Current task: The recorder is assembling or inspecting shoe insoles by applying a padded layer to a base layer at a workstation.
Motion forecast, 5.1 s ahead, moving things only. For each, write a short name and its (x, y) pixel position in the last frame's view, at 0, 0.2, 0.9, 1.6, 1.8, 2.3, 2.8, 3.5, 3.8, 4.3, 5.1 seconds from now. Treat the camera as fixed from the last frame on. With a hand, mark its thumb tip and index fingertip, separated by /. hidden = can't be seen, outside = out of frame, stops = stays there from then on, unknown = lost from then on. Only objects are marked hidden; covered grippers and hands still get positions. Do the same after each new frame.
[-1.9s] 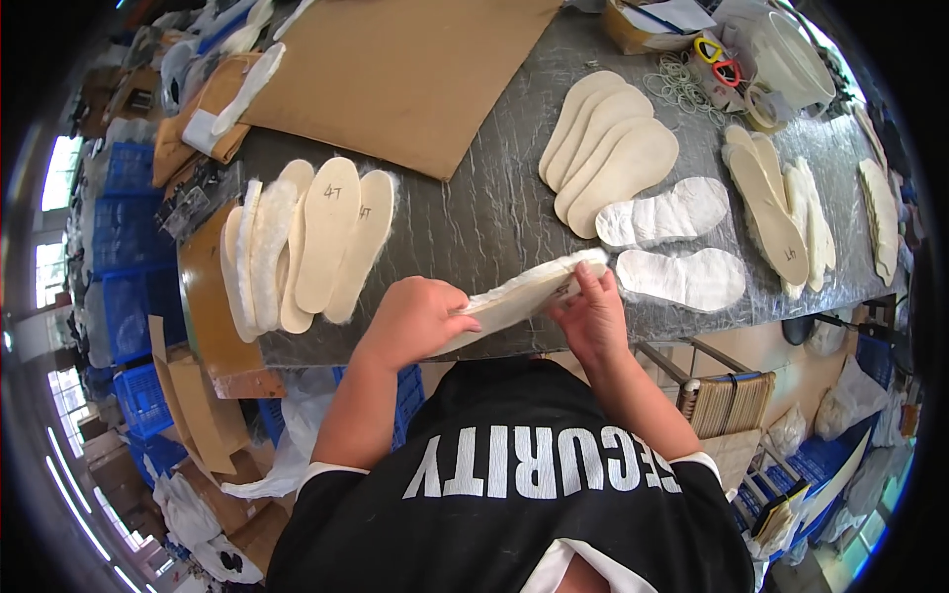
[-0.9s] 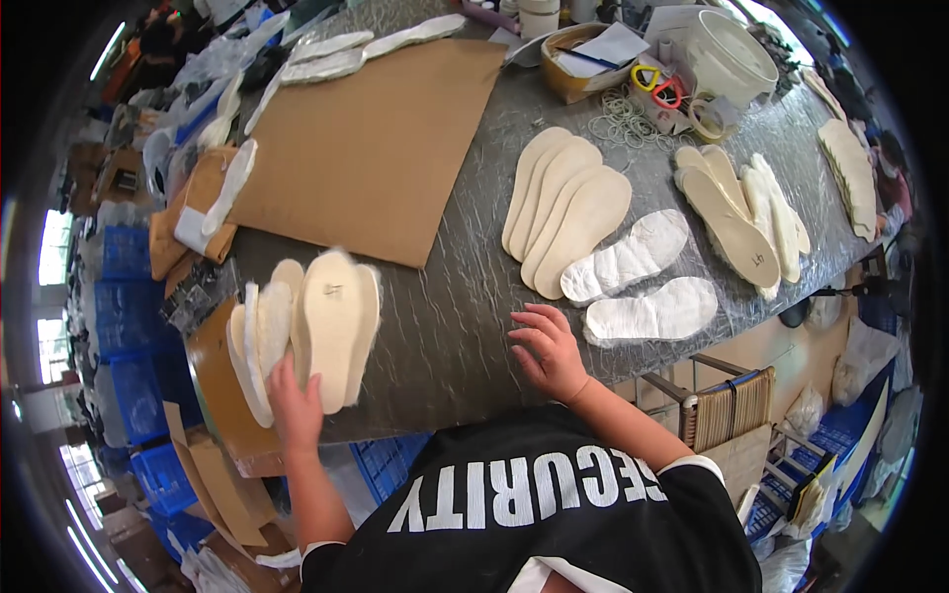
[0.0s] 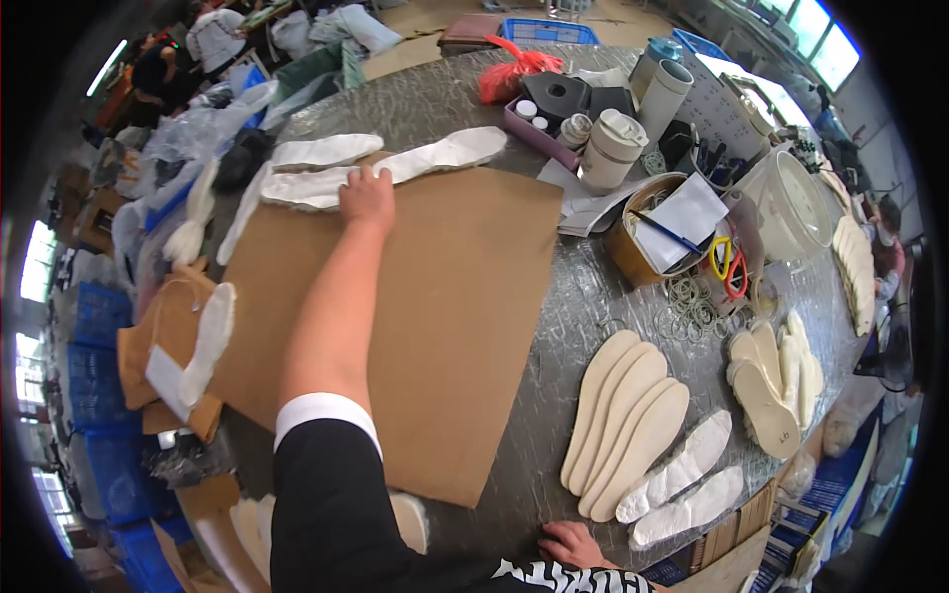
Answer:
wrinkled white fur liner: (314, 187) (315, 195) (453, 508) (517, 586) (520, 580) (541, 562) (555, 560) stops
smooth white fur liner: (440, 153) (432, 163) (529, 427) (552, 458) (555, 445) stops
cream insole base marked 47: (642, 446) (642, 446) (642, 446) (642, 446) (642, 446) (642, 446) (642, 446) (653, 436) (646, 427) (734, 390) (581, 591)
fluffy white fur liner: (678, 467) (678, 467) (678, 467) (678, 467) (678, 467) (678, 467) (678, 467) (678, 467) (678, 467) (700, 448) (686, 435)
left hand: (380, 193)/(378, 184) (375, 207)/(375, 207) (508, 506)/(507, 484) (574, 582)/(580, 564) (576, 586)/(590, 574) (485, 562)/(491, 549) (463, 580)/(464, 575) (584, 484)/(573, 474) (571, 476)/(572, 466) (577, 463)/(573, 463) outside/(583, 527)
right hand: (541, 554)/(539, 543) (548, 560)/(540, 549) (518, 435)/(529, 415) (554, 496)/(568, 477) (577, 549)/(586, 538) (598, 546)/(599, 546) (639, 533)/(629, 532) (613, 483)/(619, 466) (593, 488)/(597, 475) (763, 397)/(762, 385) outside

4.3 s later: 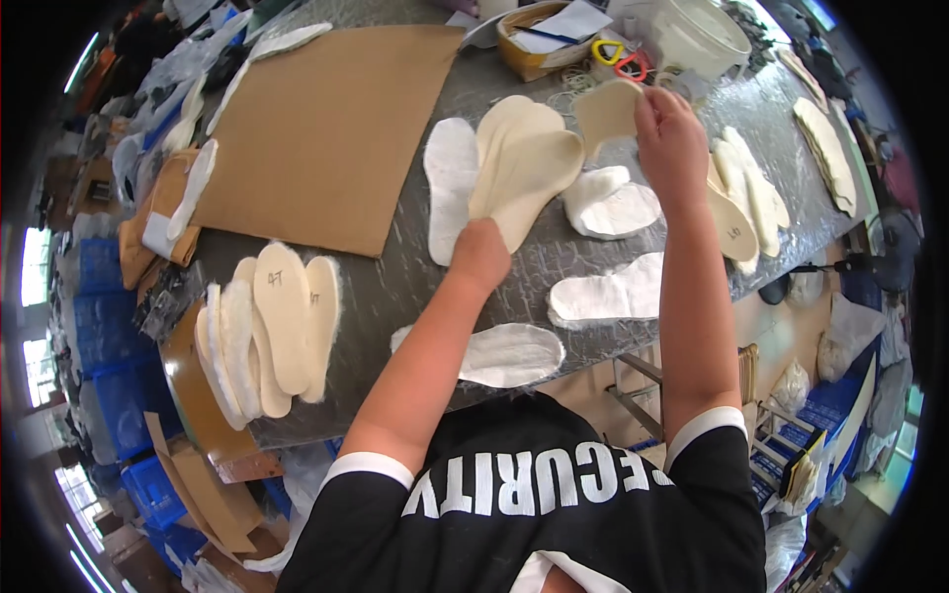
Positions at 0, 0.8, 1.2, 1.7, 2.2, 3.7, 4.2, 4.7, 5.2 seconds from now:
wrinkled white fur liner: (483, 354) (483, 354) (523, 363) (523, 349) (526, 364) (500, 377) (463, 371) (509, 356) hidden
cream insole base marked 47: (608, 114) (447, 293) (492, 358) (508, 362) (510, 362) (495, 355) (361, 309) (483, 361) (504, 359)
left hand: (490, 237)/(489, 241) (404, 275)/(456, 234) (450, 415)/(460, 347) (457, 404)/(483, 352) (455, 400)/(486, 349) (457, 407)/(462, 349) (322, 303)/(351, 282) (461, 419)/(450, 366) (477, 410)/(470, 360)
right hand: (632, 104)/(635, 103) (512, 399)/(507, 385) (543, 371)/(542, 354) (541, 368)/(538, 356) (543, 369)/(538, 357) (514, 389)/(522, 378) (511, 375)/(512, 376) (538, 372)/(540, 348) (535, 369)/(530, 344)

